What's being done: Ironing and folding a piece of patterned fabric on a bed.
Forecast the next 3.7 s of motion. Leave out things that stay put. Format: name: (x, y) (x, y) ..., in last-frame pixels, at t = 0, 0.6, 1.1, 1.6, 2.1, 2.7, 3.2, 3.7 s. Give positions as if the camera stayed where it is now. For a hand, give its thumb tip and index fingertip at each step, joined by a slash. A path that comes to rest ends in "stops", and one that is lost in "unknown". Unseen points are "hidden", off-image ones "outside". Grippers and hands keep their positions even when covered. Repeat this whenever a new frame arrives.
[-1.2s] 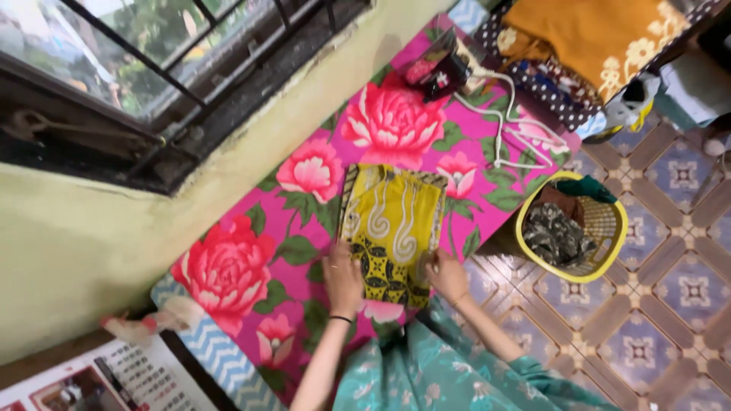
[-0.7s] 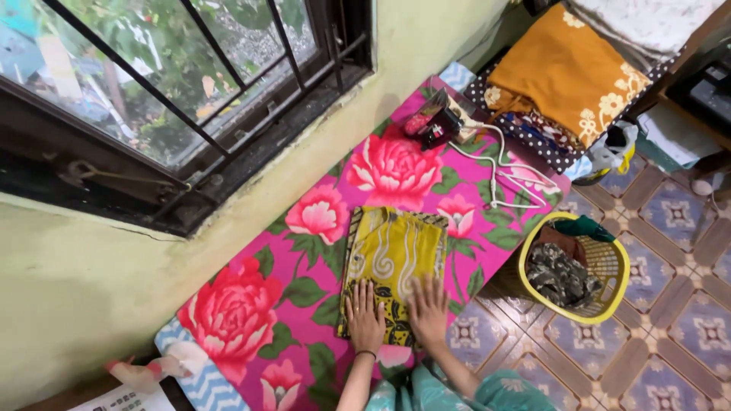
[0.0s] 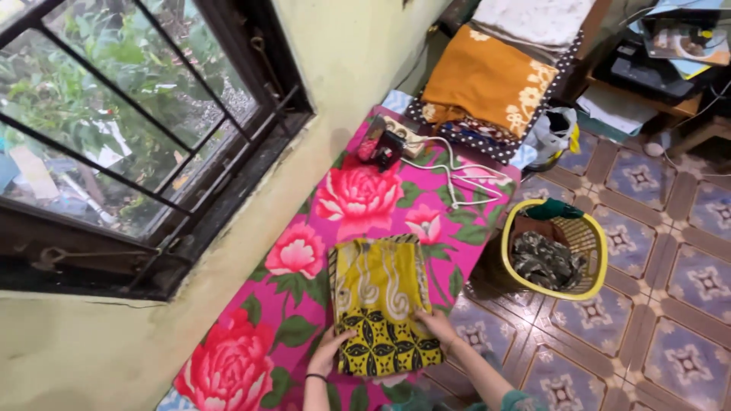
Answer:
folded yellow and black patterned fabric: (383, 305) (508, 334) (645, 252) (707, 174) (713, 93) (588, 31) (515, 43) (509, 57)
left hand: (355, 330)/(354, 320) (479, 366)/(479, 340) (607, 279)/(607, 254) (672, 199)/(664, 172) outside/(692, 105) (607, 62)/(563, 49) (518, 74)/(490, 73) (494, 69)/(469, 74)
right hand: (416, 313)/(418, 311) (556, 358)/(551, 328) (709, 284)/(702, 256) outside outside/(730, 79) (629, 17)/(602, 7) (546, 24)/(527, 15) (533, 39)/(518, 30)

